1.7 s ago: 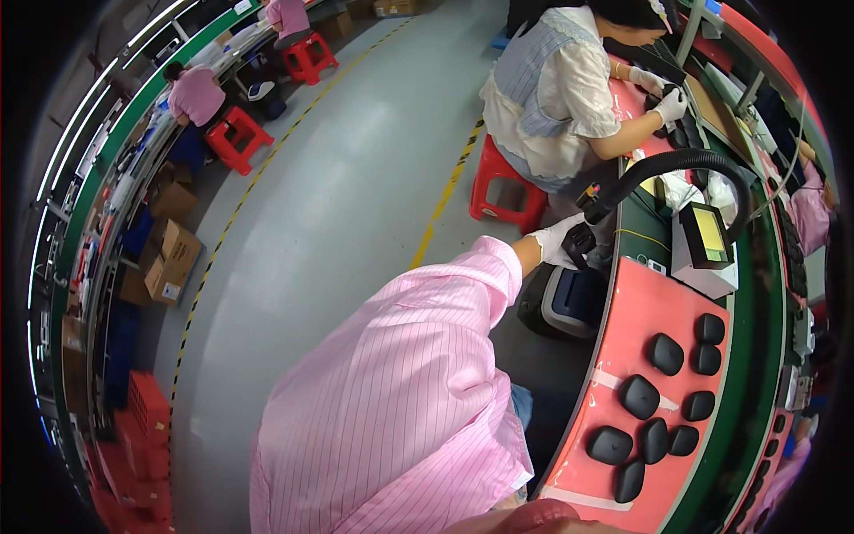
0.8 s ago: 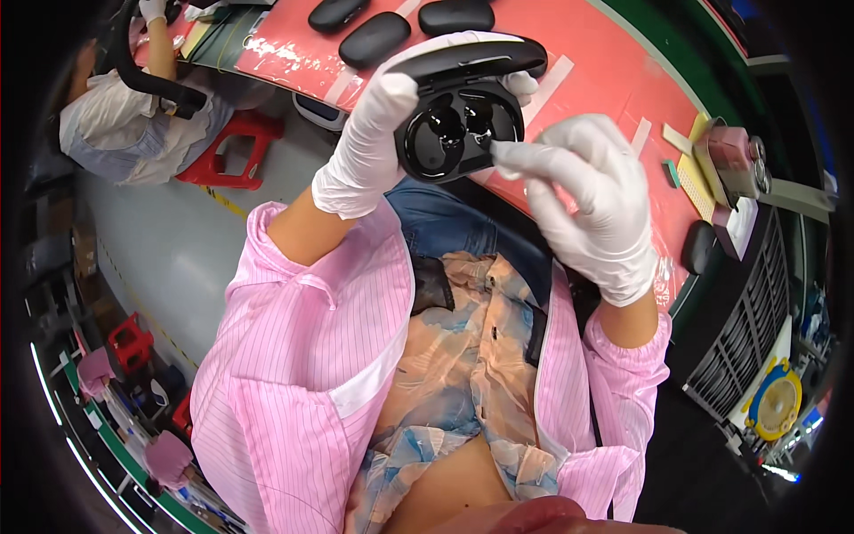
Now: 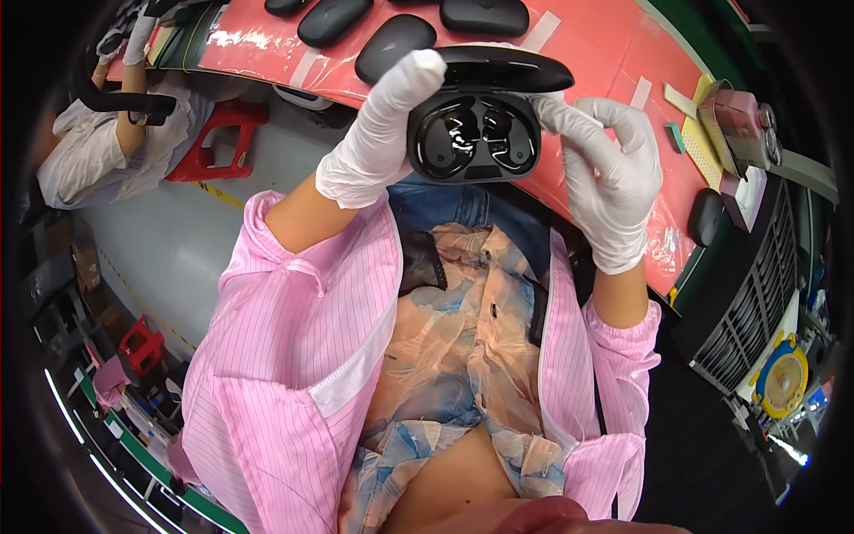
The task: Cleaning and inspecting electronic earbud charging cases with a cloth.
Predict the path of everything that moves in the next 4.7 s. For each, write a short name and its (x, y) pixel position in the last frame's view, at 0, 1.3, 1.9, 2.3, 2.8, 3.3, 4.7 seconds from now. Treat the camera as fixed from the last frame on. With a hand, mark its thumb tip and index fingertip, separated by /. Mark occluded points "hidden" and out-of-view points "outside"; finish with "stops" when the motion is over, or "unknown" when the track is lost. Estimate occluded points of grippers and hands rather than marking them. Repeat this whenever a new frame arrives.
black earbud charging case: (476, 117) (502, 144) (527, 146) (532, 125) (553, 129) (591, 166) (581, 74)
small white cleaning cloth: (544, 107) (518, 137) (595, 112) (505, 146) (613, 127) (628, 162) (580, 120)
left hand: (423, 46)/(543, 67) (466, 51)/(539, 104) (494, 67)/(558, 125) (514, 96)/(542, 112) (551, 122)/(559, 101) (582, 185)/(630, 109) (562, 20)/(598, 44)
right hand: (562, 141)/(543, 121) (569, 142)/(535, 121) (612, 145)/(602, 116) (542, 172)/(532, 143) (614, 148)/(616, 117) (612, 188)/(628, 153) (594, 145)/(585, 117)

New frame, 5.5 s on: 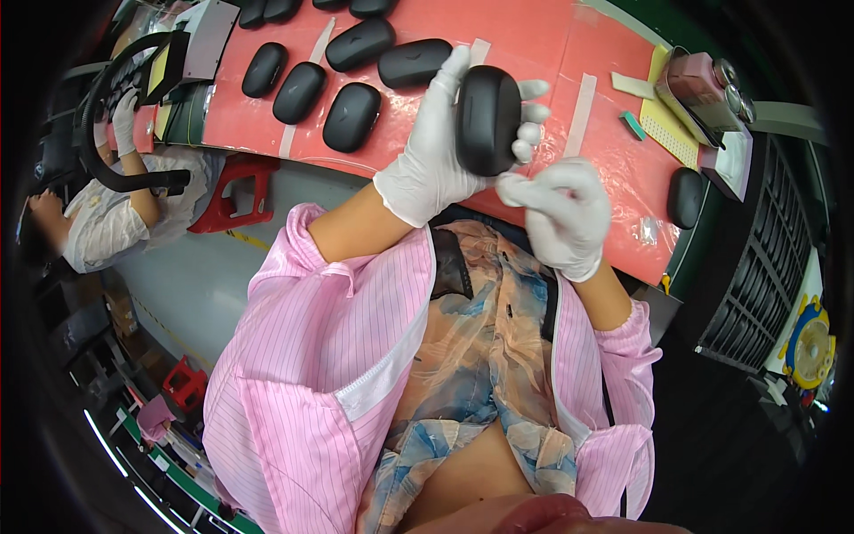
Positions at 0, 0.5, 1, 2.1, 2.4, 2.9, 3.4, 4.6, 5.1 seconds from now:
black earbud charging case: (487, 120) (472, 120) (478, 118) (688, 231) (673, 220) (652, 206) (643, 208) (801, 297) (796, 242)
black earbud charging case: (686, 198) (686, 198) (686, 198) (686, 198) (686, 198) (686, 198) (680, 187) (809, 313) (804, 249)
black earbud charging case: hidden hidden hidden hidden hidden hidden outside (498, 21) (536, 46)
black earbud charging case: hidden hidden hidden hidden hidden hidden outside (524, 4) (515, 3)
small white cleaning cloth: (511, 188) (498, 196) (569, 159) stops
left hand: (459, 41)/(529, 89) (443, 32)/(569, 63) (421, 37)/(522, 78) unknown
right hand: (531, 193)/(500, 184) (529, 206)/(505, 190) (563, 167)/(569, 147) (692, 241)/(690, 205) (697, 229)/(696, 201) (666, 219)/(673, 200) (647, 224)/(660, 208) (800, 299)/(805, 309) (795, 243)/(802, 244)

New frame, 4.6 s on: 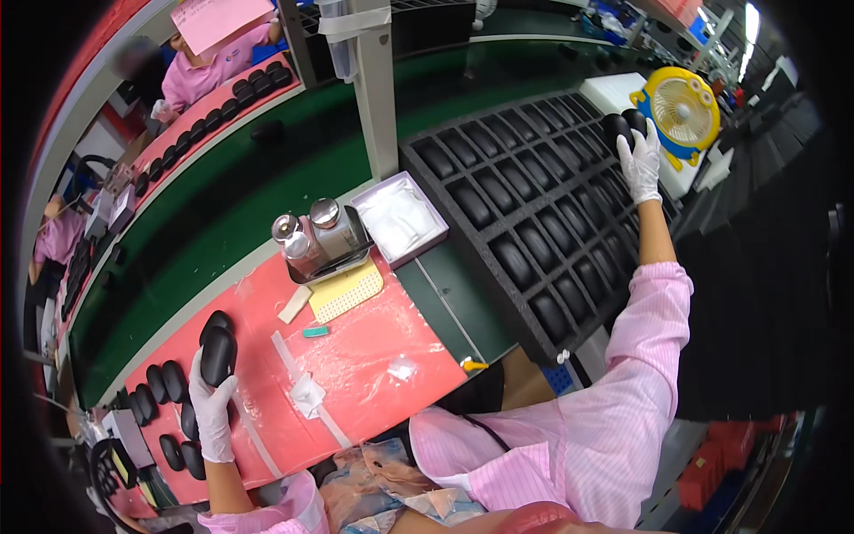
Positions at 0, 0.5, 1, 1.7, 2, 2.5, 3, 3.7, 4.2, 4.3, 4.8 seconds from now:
black earbud charging case: (617, 132) (577, 108) hidden hidden hidden hidden hidden hidden hidden hidden hidden
black earbud charging case: (635, 124) (584, 100) hidden hidden hidden hidden hidden hidden hidden hidden hidden
black earbud charging case: (218, 356) (233, 362) (254, 360) (256, 413) (269, 379) (274, 376) (267, 389) (267, 402) (255, 383) (260, 393) (285, 410)
left hand: (233, 383)/(208, 347) (250, 383)/(224, 354) (271, 386)/(252, 350) (260, 426)/(239, 389) unknown
right hand: (617, 136)/(632, 128) (576, 111)/(582, 100) (563, 93)/(570, 76) (285, 425)/(250, 383) (277, 406)/(272, 357) (281, 406)/(278, 352) (284, 415)/(269, 367) (283, 422)/(261, 383) (288, 409)/(269, 373) (285, 430)/(264, 405) (336, 405)/(333, 401)

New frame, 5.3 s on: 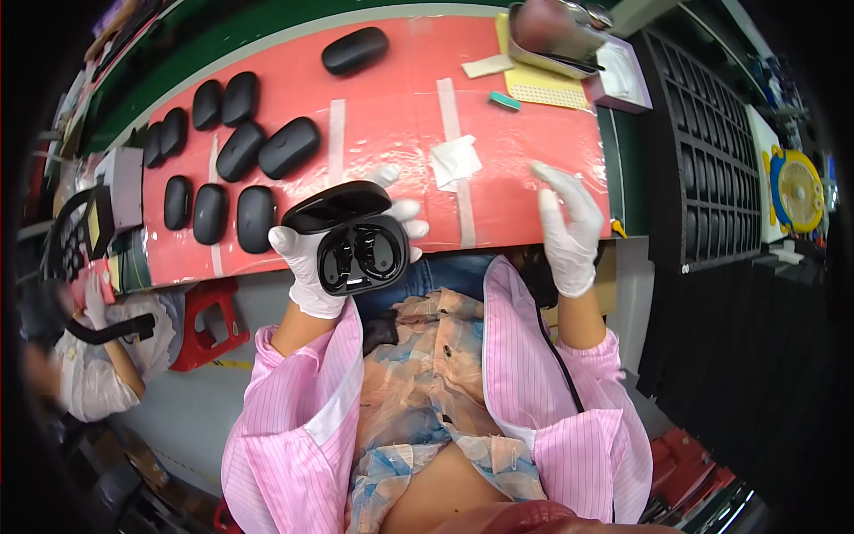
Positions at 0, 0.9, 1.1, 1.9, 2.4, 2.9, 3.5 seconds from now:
black earbud charging case: (352, 240) (175, 308) (204, 310) (283, 196) (291, 202) (307, 213) (334, 213)
small white cleaning cloth: (455, 162) (420, 191) (505, 44) (358, 91) (341, 202) (319, 180) (368, 196)
left hand: (252, 234)/(384, 179) (161, 315)/(166, 302) (177, 326)/(190, 296) (193, 194)/(303, 115) (218, 197)/(313, 125) (241, 208)/(332, 131) (245, 198)/(356, 137)
right hand: (545, 194)/(539, 169) (461, 188)/(441, 175) (533, 66)/(524, 47) (432, 102)/(398, 77) (401, 185)/(358, 184) (395, 177)/(345, 173) (430, 190)/(385, 189)

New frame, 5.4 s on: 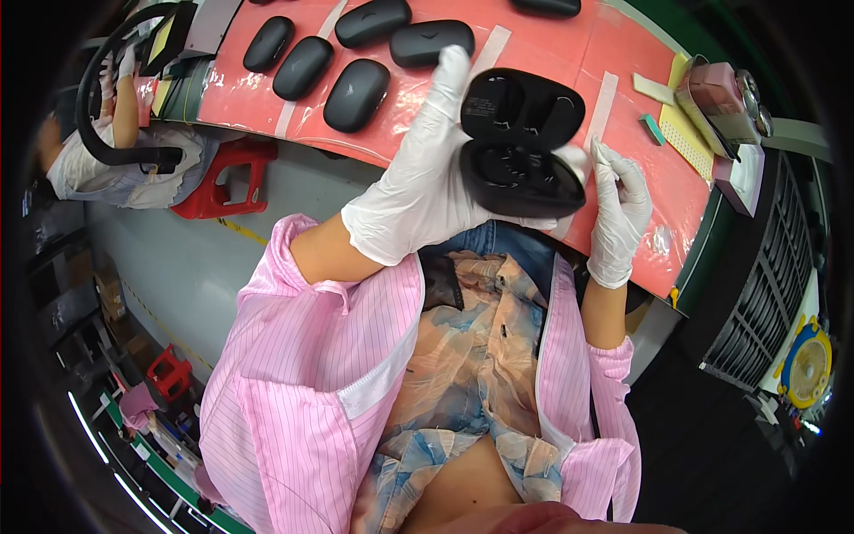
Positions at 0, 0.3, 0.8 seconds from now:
small white cleaning cloth: (596, 150) (528, 157) (591, 135)
left hand: (457, 58)/(508, 70) (503, 119)/(539, 131) (530, 152)/(543, 118)
right hand: (600, 165)/(597, 145) (552, 184)/(540, 158) (590, 154)/(584, 124)

